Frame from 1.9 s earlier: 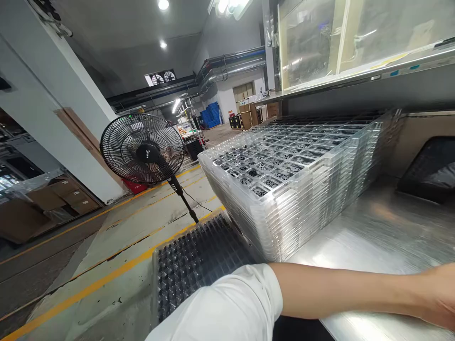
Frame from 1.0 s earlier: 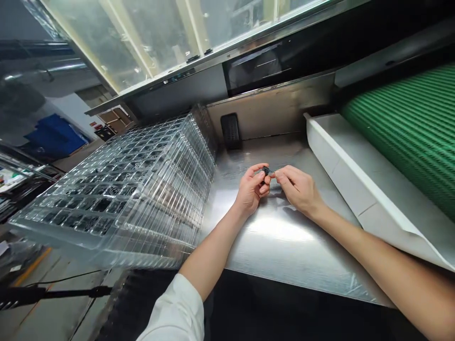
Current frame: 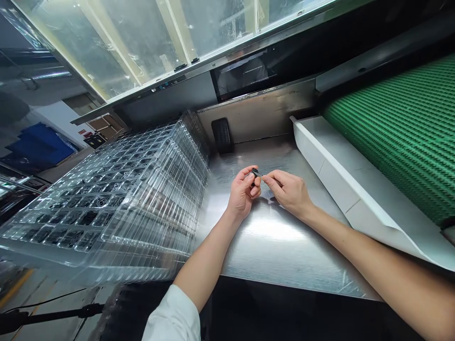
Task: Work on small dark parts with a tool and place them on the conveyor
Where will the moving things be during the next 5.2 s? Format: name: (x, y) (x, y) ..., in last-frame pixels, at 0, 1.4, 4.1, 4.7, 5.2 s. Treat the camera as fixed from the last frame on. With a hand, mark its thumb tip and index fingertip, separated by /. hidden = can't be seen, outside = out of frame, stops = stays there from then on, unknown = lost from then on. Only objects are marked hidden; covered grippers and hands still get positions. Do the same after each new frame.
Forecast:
thin trimming knife with pale handle: (264, 177) (279, 173) hidden (264, 185) (264, 192)
small black plastic part: (255, 172) (263, 178) hidden hidden hidden
left hand: (258, 173)/(256, 169) (265, 178)/(264, 173) (85, 169)/(86, 169) (61, 143)/(74, 146) outside/(389, 64)
right hand: (264, 176)/(266, 184) (272, 171)/(274, 181) unknown

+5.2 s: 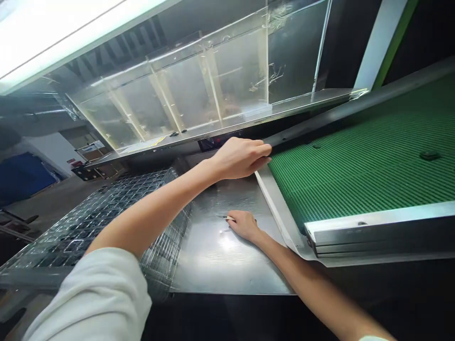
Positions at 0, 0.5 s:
left hand: (268, 158)/(262, 160) (326, 143)/(313, 142)

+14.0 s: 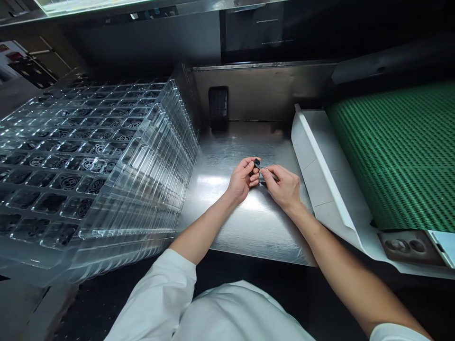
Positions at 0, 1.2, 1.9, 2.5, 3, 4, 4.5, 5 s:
thin trimming knife with pale handle: (267, 171) (277, 168) (270, 174) (265, 175) (278, 172) (276, 171) (277, 170) (265, 168)
small black plastic part: (256, 164) (259, 166) (249, 173) (254, 169) (263, 170) (262, 169) (263, 169) (256, 164)
left hand: (256, 161)/(258, 160) (260, 164)/(261, 164) (250, 163)/(252, 164) (252, 163)/(253, 164) (263, 160)/(261, 169) (264, 167)/(264, 165) (265, 165)/(263, 165) (257, 160)/(256, 159)
right hand: (264, 168)/(263, 173) (269, 165)/(269, 167) (262, 172)/(259, 171) (262, 175)/(255, 172) (268, 166)/(266, 171) (265, 168)/(266, 160) (268, 168)/(266, 162) (267, 166)/(264, 173)

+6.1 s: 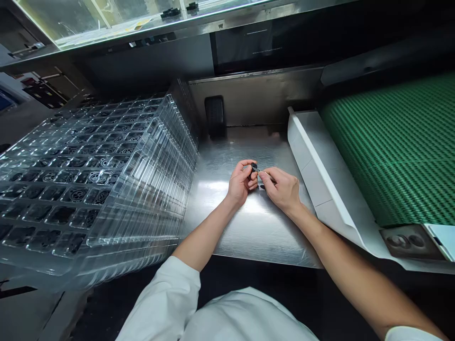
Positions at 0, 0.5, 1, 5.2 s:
thin trimming knife with pale handle: (262, 172) (262, 172) (273, 172) (261, 178)
left hand: (255, 163)/(254, 163) (255, 163)/(255, 163) (257, 165)/(257, 164) (42, 146)/(53, 140)
right hand: (263, 170)/(262, 177) (262, 171)/(262, 177) (264, 168)/(264, 173) (255, 180)/(255, 180)

